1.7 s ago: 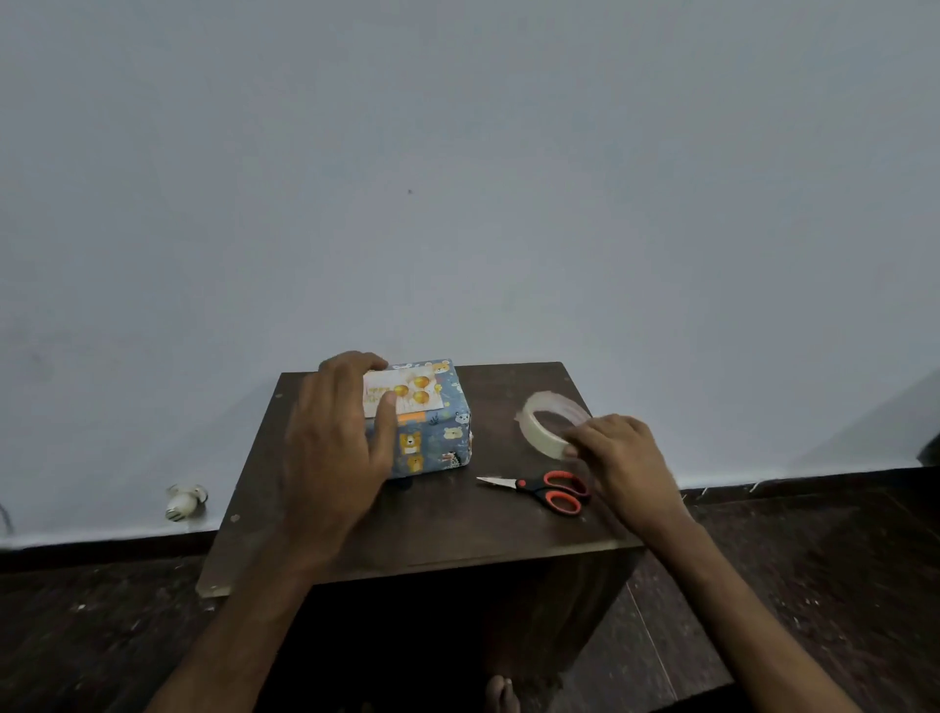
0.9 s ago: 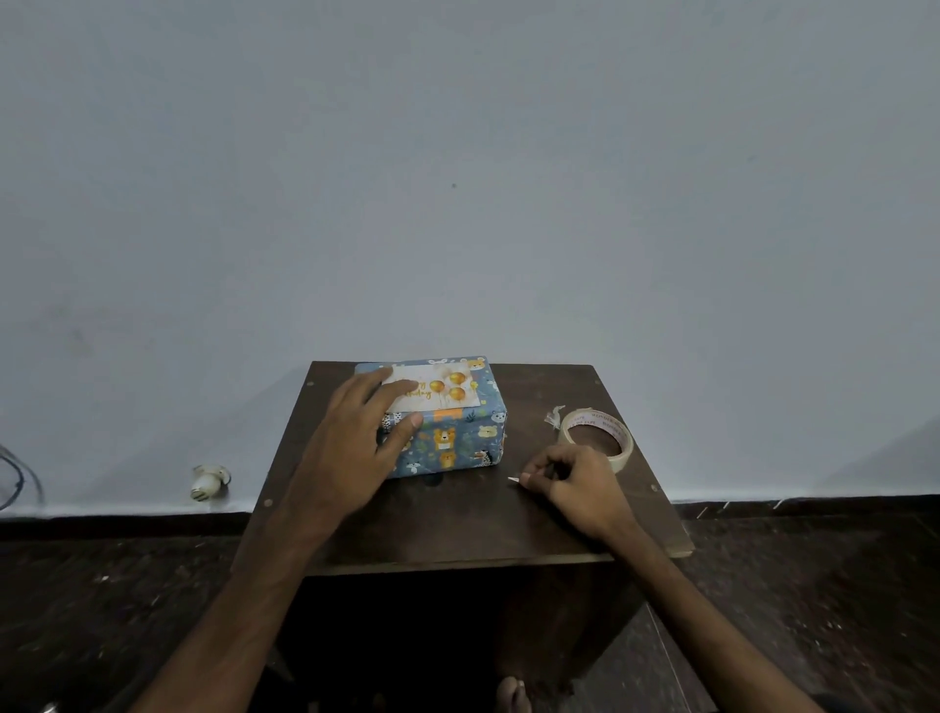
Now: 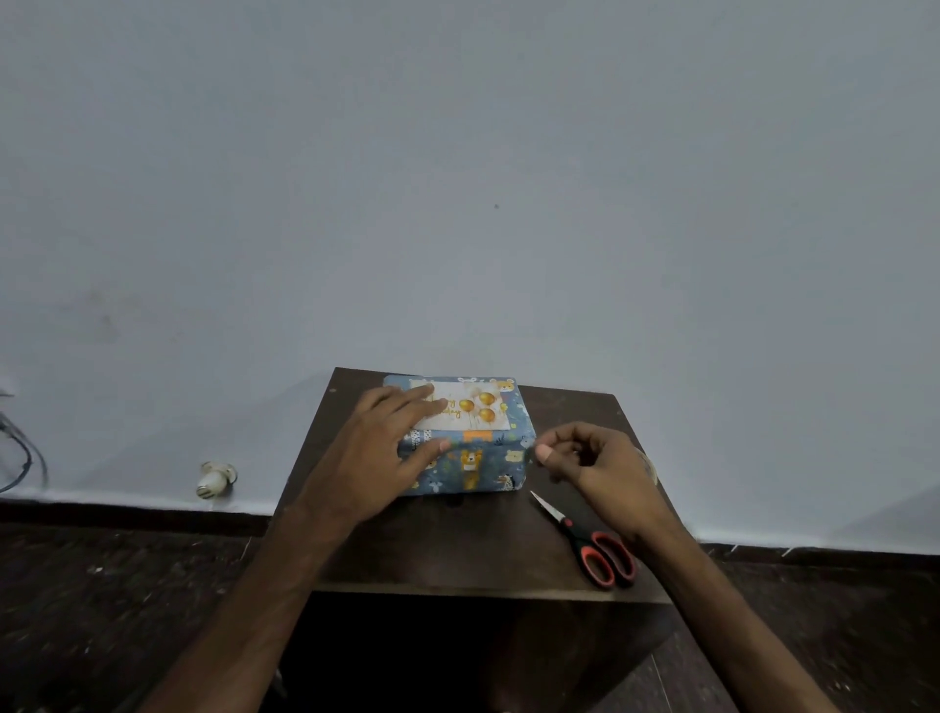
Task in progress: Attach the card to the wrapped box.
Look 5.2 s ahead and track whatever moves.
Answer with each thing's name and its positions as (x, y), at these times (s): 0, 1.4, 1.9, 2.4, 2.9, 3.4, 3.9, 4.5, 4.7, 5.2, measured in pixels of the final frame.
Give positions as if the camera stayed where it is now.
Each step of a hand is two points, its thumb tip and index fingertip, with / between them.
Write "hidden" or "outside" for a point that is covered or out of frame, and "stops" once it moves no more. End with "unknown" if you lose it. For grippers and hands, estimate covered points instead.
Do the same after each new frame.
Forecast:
roll of clear tape: (646, 468) (646, 468) (646, 468) (646, 468) (646, 468) (623, 459) (517, 494) (524, 509) (520, 520) (516, 516)
small piece of clear tape: (533, 450) (409, 384) hidden hidden hidden hidden hidden hidden hidden hidden
left hand: (448, 440)/(439, 401) (437, 437)/(428, 394) (437, 434)/(427, 391) (436, 435)/(427, 392) (435, 434)/(411, 369) (499, 440)/(495, 417) (547, 503)/(545, 493) (555, 538)/(533, 532) (549, 548)/(519, 547) (539, 540)/(529, 535)
right hand: (539, 451)/(540, 452) (426, 375)/(412, 380) (440, 369)/(406, 372) (444, 355)/(413, 356) (558, 358)/(544, 358) (628, 499)/(627, 482) (576, 503)/(579, 472) (562, 498)/(563, 494) (558, 506)/(555, 509) (549, 505)/(547, 507)

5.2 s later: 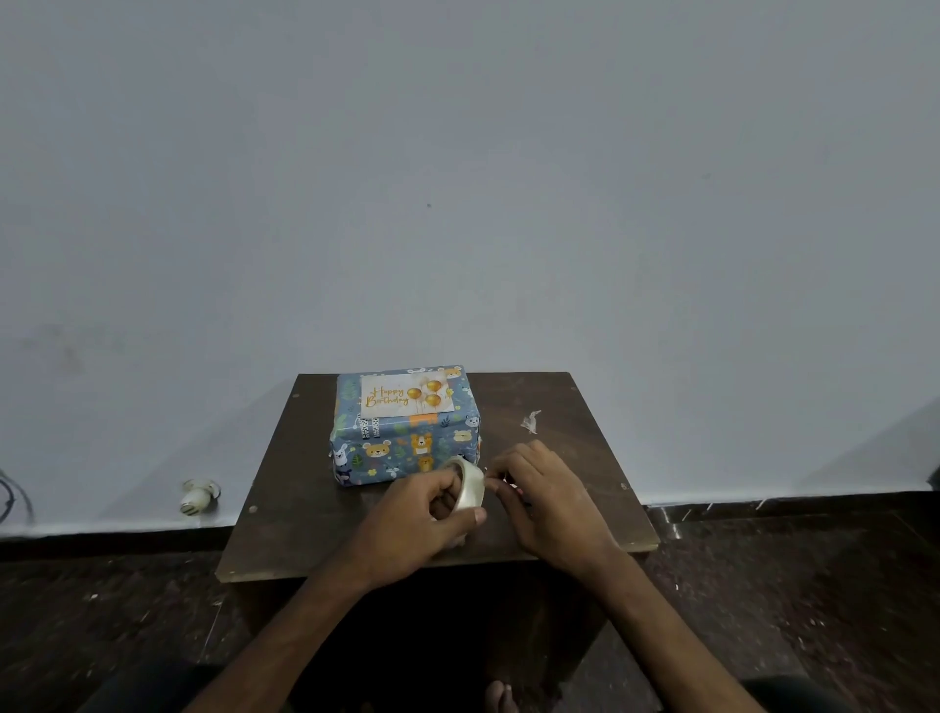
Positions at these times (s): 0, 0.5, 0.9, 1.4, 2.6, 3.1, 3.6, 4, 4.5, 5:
roll of clear tape: (464, 491) (453, 491) (449, 490) (453, 496) (465, 513) (458, 506) (453, 500) stops
red and black scissors: (510, 484) (510, 484) (510, 484) (510, 484) (510, 484) (532, 508) (545, 481) (517, 502) (497, 502) (497, 501)
left hand: (483, 510)/(474, 507) (482, 500)/(473, 460) (476, 490)/(476, 467) (481, 494)/(473, 493) (487, 480)/(489, 500) (475, 469)/(479, 488) (465, 465)/(472, 483) (464, 459)/(472, 473) (468, 456)/(465, 464) (464, 456)/(462, 464)
right hand: (489, 477)/(490, 480) (488, 474)/(485, 486) (478, 486)/(479, 480) (495, 470)/(497, 485) (535, 434)/(525, 440) (537, 500)/(556, 480) (562, 496)/(564, 506) (520, 518)/(525, 519) (495, 514)/(504, 518) (491, 507)/(502, 520)

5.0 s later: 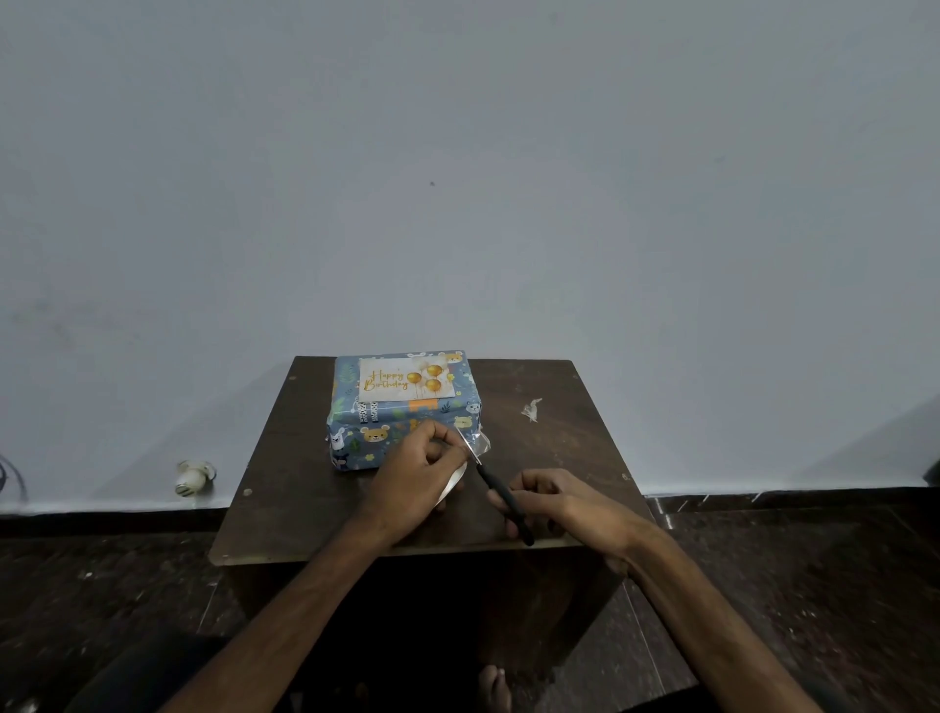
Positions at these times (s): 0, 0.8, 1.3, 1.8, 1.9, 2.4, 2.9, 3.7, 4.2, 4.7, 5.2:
roll of clear tape: (451, 482) (443, 477) (454, 474) (442, 482) (441, 476) (469, 426) (567, 434) stops
red and black scissors: (498, 490) (539, 482) hidden hidden hidden hidden (455, 463) stops
small piece of clear tape: (479, 442) (509, 448) (509, 448) (509, 448) (509, 448) (509, 448) (509, 448) (507, 439) (518, 415) (467, 382) (443, 389)
left hand: (464, 442)/(462, 450) (456, 436)/(454, 443) (469, 434)/(459, 428) (465, 434)/(459, 424) (459, 428)/(454, 419) (429, 376)/(444, 388) (376, 401)/(370, 363) (379, 392)/(380, 383) (379, 396)/(382, 383) (416, 412)/(429, 391) (415, 415)/(428, 387)
right hand: (491, 495)/(502, 508) (551, 492)/(569, 490) (481, 450)/(483, 446) (477, 436)/(473, 442) (483, 428)/(479, 434) (471, 475)/(474, 432) (553, 458)/(547, 436) (509, 441)/(518, 451) (519, 420)/(528, 414) (481, 418)/(475, 385) (483, 425)/(460, 396)

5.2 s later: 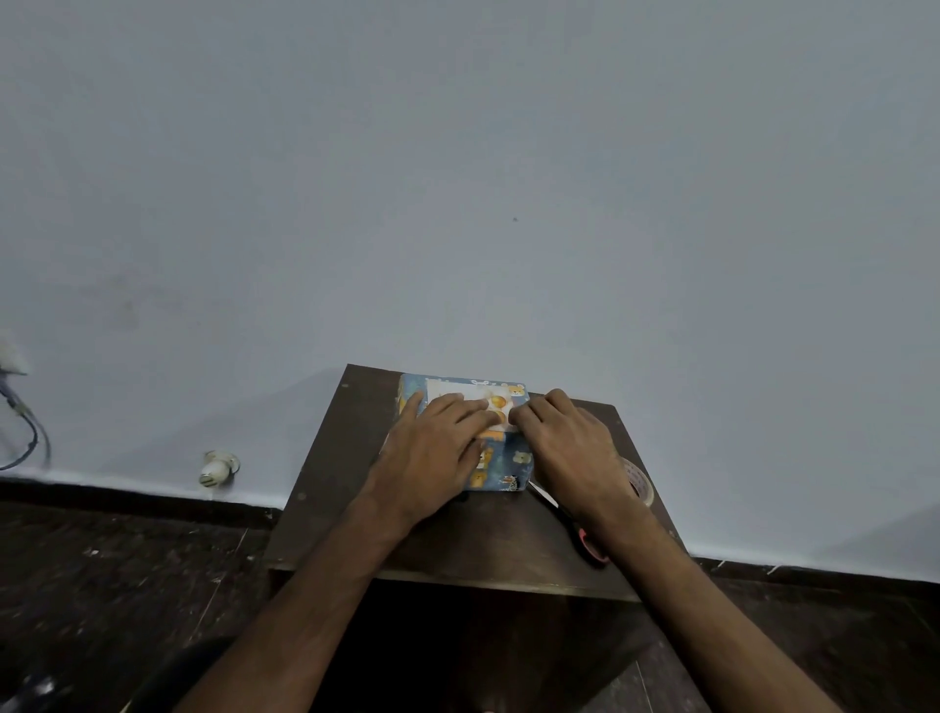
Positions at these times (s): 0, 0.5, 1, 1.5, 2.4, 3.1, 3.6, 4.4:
roll of clear tape: (633, 482) (633, 482) (633, 482) (633, 482) (620, 477) (596, 500) (567, 517) (547, 527)
left hand: (478, 442)/(493, 417) (480, 439)/(493, 415) (480, 442)/(492, 419) (479, 443)/(493, 416) (519, 428)/(527, 410) (588, 506)/(575, 496) (557, 523)/(574, 473) (562, 492)/(551, 506)
right hand: (541, 462)/(525, 430) (520, 460)/(517, 433) (522, 425)/(515, 419) (528, 436)/(537, 404) (625, 497)/(616, 494) (595, 480)/(600, 463) (569, 500)/(570, 507) (564, 483)/(560, 485)

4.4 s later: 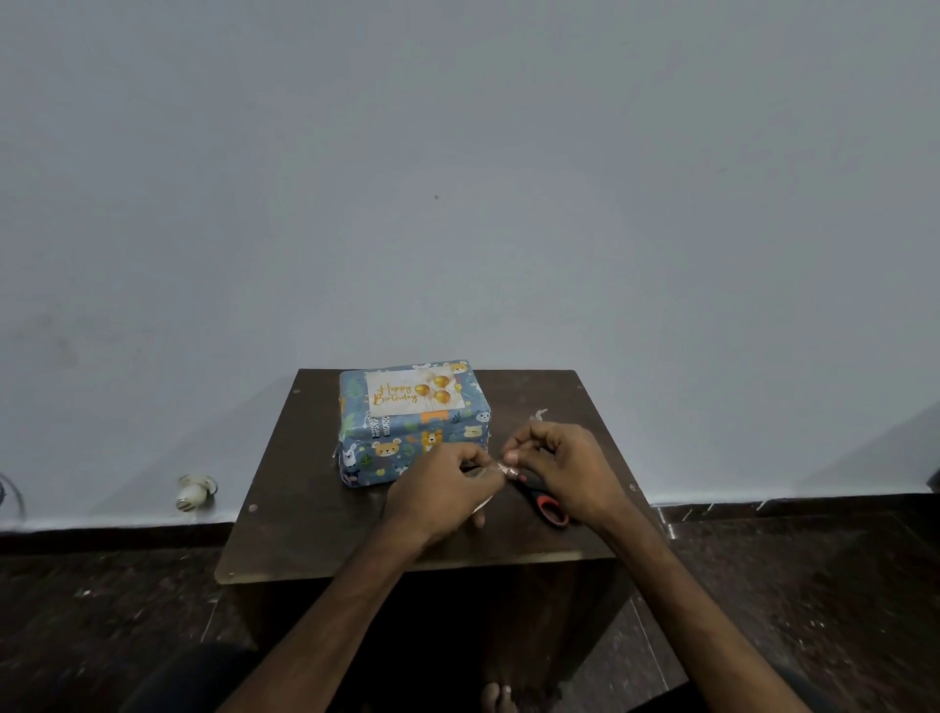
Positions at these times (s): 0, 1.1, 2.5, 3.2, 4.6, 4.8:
roll of clear tape: (480, 501) (464, 494) (459, 491) stops
red and black scissors: (539, 500) (567, 467) (508, 496) (558, 483) (540, 480) (540, 480)
left hand: (507, 464)/(500, 479) (481, 454)/(479, 472) (476, 456)/(475, 472) (471, 452)/(470, 443) (468, 445)/(469, 425) (451, 436)/(448, 417)
right hand: (511, 454)/(507, 458) (583, 506)/(574, 491) (502, 524)/(520, 516) (561, 481)/(574, 483) (489, 452)/(490, 456) (474, 465)/(469, 444)

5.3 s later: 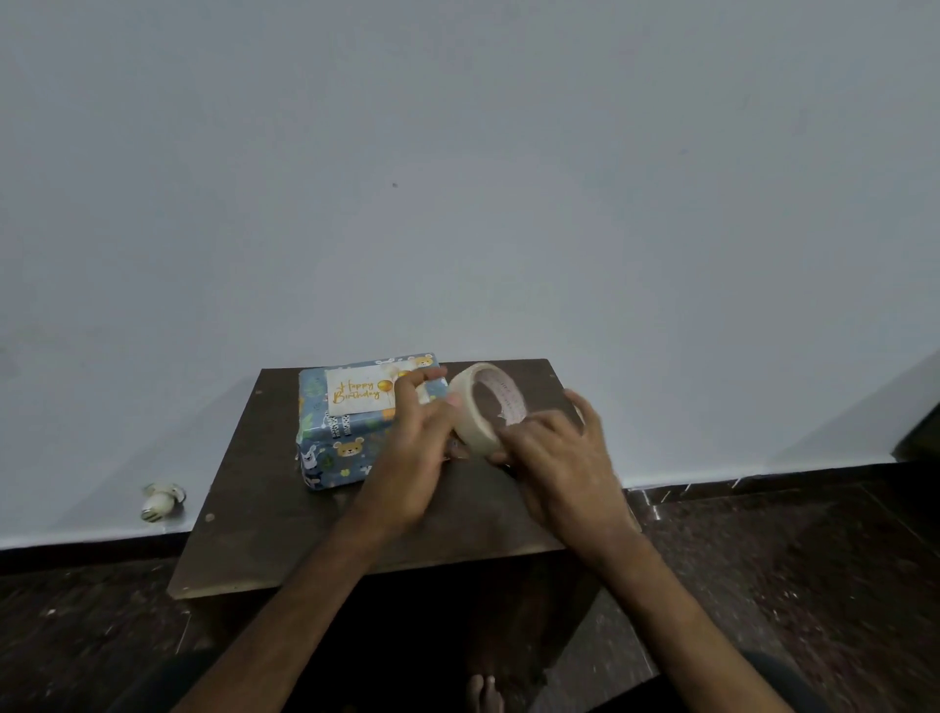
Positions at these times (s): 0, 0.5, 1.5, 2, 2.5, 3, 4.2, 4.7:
roll of clear tape: (486, 409) (543, 411) (549, 421) stops
small piece of clear tape: hidden hidden (506, 431) (331, 397) (321, 410) (328, 414) hidden hidden
left hand: (452, 391)/(446, 371) (372, 397)/(364, 352) (330, 394)/(341, 377) (335, 394)/(335, 380) (330, 390)/(331, 379) (330, 393)/(330, 380) (289, 376)/(358, 394) (270, 369)/(350, 384)
right hand: (509, 449)/(506, 432) (514, 451)/(518, 430) (502, 433)/(504, 441) (366, 407)/(345, 392) (372, 413)/(330, 402) (372, 435)/(351, 425) (443, 356)/(436, 357) (437, 381)/(427, 371)

